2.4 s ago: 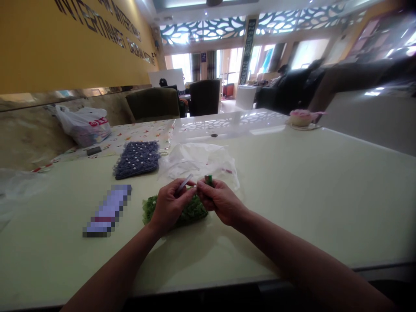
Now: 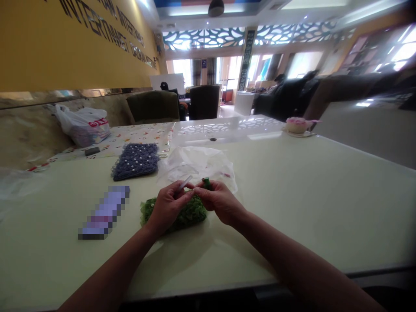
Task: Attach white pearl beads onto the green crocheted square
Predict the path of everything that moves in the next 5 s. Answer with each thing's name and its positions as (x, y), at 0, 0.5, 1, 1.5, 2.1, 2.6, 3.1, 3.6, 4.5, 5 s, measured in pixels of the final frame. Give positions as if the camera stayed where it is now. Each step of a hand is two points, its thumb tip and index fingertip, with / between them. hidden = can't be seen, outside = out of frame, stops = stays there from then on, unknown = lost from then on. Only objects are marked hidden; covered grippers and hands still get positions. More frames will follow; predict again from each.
green lighter: (207, 184) (222, 173) (218, 177) (217, 177) (188, 196) (180, 207) (184, 206) hidden hidden hidden
translucent glue stick: (185, 183) (191, 182) (192, 182) (181, 177) (130, 159) (124, 159) (127, 159) (129, 159) (131, 161) (133, 162)
white pearl bead: (194, 192) (205, 175) (202, 178) (201, 179) (189, 197) (186, 205) stops
left hand: (195, 192)/(193, 191) (190, 186)/(195, 187) (190, 187)/(194, 188) (179, 182)/(185, 185) (128, 164)/(143, 166) (121, 164)/(138, 165) (123, 165)/(141, 166) (127, 165)/(143, 167) (143, 167)/(144, 162) (143, 167)/(145, 164)
right hand: (194, 189)/(199, 194) (206, 177)/(206, 178) (204, 178)/(202, 179) (202, 180)/(202, 181) (182, 199)/(182, 204) (185, 206)/(176, 211) (187, 207)/(176, 206) (190, 204)/(178, 202) (194, 171)/(194, 169) unknown

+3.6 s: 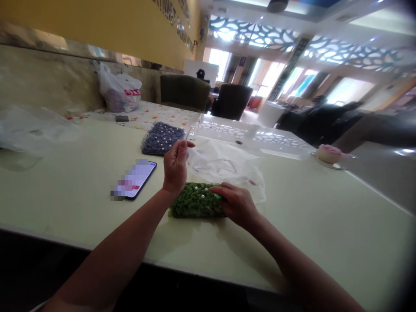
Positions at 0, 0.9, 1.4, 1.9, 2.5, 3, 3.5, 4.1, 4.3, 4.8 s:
green lighter: hidden hidden hidden hidden (253, 179) (257, 183) (255, 178) (253, 185) (251, 186) (249, 187)
translucent glue stick: (187, 136) (185, 139) (187, 140) (188, 142) (223, 172) (222, 169) (219, 168) (226, 176) stops
white pearl bead: hidden hidden hidden hidden (234, 181) (236, 180) (230, 179) (228, 184) stops
left hand: (185, 141)/(194, 148) (195, 148)/(194, 144) (195, 148)/(195, 146) (196, 149)/(197, 148) (234, 183)/(232, 178) (236, 182)/(232, 181) (231, 177)/(227, 178) (228, 183)/(226, 183) stops
right hand: (221, 197)/(209, 191) (222, 166)/(221, 164) unknown

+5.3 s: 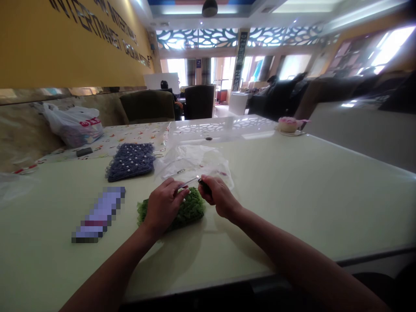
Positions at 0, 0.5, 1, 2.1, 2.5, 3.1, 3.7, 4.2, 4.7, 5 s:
green lighter: (204, 185) (201, 189) (200, 192) (216, 172) (213, 174) (167, 201) (161, 207) (163, 215) (194, 179) (204, 177)
translucent glue stick: (187, 183) (178, 179) (183, 180) (192, 182) (166, 167) (118, 159) (115, 158) (116, 160) (120, 158) (120, 158)
white pearl bead: (188, 191) (190, 188) (190, 190) (200, 175) (199, 179) hidden hidden (161, 209) stops
left hand: (188, 189)/(187, 189) (190, 187)/(188, 194) (189, 185)/(187, 197) (190, 186)/(197, 186) (164, 172)/(173, 172) (119, 161)/(132, 161) (114, 162)/(129, 162) (116, 162)/(131, 163) (122, 162)/(134, 161) (132, 164)/(135, 163)
right hand: (202, 176)/(205, 194) (193, 191)/(190, 190) (196, 191)/(192, 191) (202, 175)/(202, 176) (198, 179)/(200, 181) (165, 206)/(166, 207) (160, 211)/(158, 211) (167, 214)/(162, 216) (187, 183)/(185, 185) (198, 179)/(196, 182)

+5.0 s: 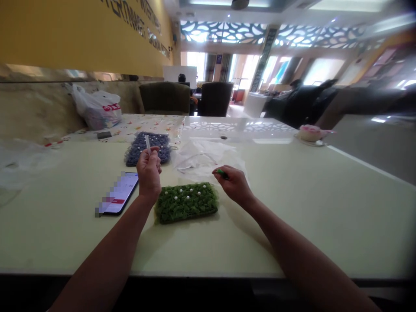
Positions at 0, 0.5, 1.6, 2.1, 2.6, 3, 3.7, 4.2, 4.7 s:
green lighter: (222, 173) (218, 175) hidden (194, 155) (189, 158) (198, 156) (212, 163) (203, 162) (196, 161)
translucent glue stick: (148, 144) (153, 145) (174, 159) (174, 158) (173, 160) (174, 160) (184, 159) (184, 153) (176, 153)
left hand: (158, 150)/(159, 150) (160, 149)/(164, 148) (174, 153)/(189, 158) (175, 154)/(187, 153) (175, 156)/(186, 154) (175, 155)/(188, 154) (190, 163)/(191, 166) (186, 161)/(191, 166) (181, 157)/(186, 163)

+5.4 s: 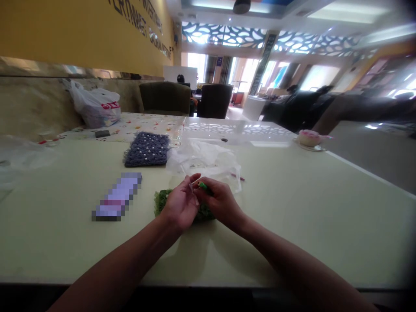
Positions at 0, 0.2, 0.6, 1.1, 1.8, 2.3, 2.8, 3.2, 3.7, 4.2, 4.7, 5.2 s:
green lighter: (203, 186) (221, 178) (227, 178) (227, 183) (227, 182) (226, 178) (220, 181) (221, 187) (220, 188) (221, 189) (242, 170) (245, 172)
translucent glue stick: (192, 189) (192, 191) (198, 173) (199, 176) (197, 172) (198, 172) (190, 171) (192, 172) (193, 172) (191, 173) (198, 187) (202, 196)
white pearl bead: hidden (203, 183) (211, 179) (213, 182) (209, 180) (212, 181) (209, 177) (211, 179) (211, 179) (210, 179) hidden hidden
left hand: (191, 176)/(199, 175) (189, 176)/(196, 176) (209, 178)/(209, 186) (212, 182)/(210, 187) (211, 181)/(206, 185) (213, 181)/(210, 185) (211, 180)/(207, 177) (213, 182)/(209, 179) (212, 182)/(209, 179) (211, 182)/(208, 179) (201, 198)/(197, 199) (197, 204)/(196, 206)
right hand: (196, 190)/(195, 191) (204, 182)/(203, 182) (212, 181)/(209, 179) (213, 185)/(212, 182) (213, 184)/(214, 179) (219, 179)/(214, 177) (222, 173)/(220, 196) (221, 176)/(223, 199) (220, 178)/(223, 199) (221, 176)/(222, 198) (251, 157)/(237, 178) (255, 156)/(239, 178)

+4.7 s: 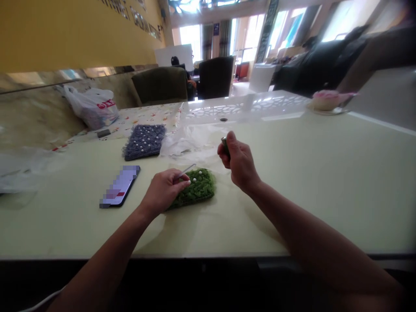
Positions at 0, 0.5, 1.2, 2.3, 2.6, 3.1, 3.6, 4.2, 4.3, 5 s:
green lighter: (225, 146) (227, 147) (221, 149) (196, 149) (180, 159) (182, 169) (197, 158) (197, 162) (202, 164) (203, 163)
translucent glue stick: (187, 171) (194, 179) (179, 167) (143, 151) (141, 157) (169, 172) (161, 162) (170, 159) (176, 160) (188, 166)
left hand: (189, 181)/(187, 182) (189, 187)/(189, 189) (185, 178)/(184, 178) (151, 149)/(160, 149) (145, 151)/(152, 146) (165, 155)/(179, 149) (172, 158)/(180, 157) (184, 166)/(183, 165) (185, 168)/(184, 168) (188, 173)/(187, 174)
right hand: (231, 131)/(221, 155) (234, 128)/(223, 155) (220, 136)/(217, 158) (193, 151)/(195, 151) (175, 161)/(180, 167) (174, 174)/(173, 173) (182, 159)/(188, 164) (190, 158)/(194, 169) (200, 152)/(201, 168) (202, 154)/(209, 173)

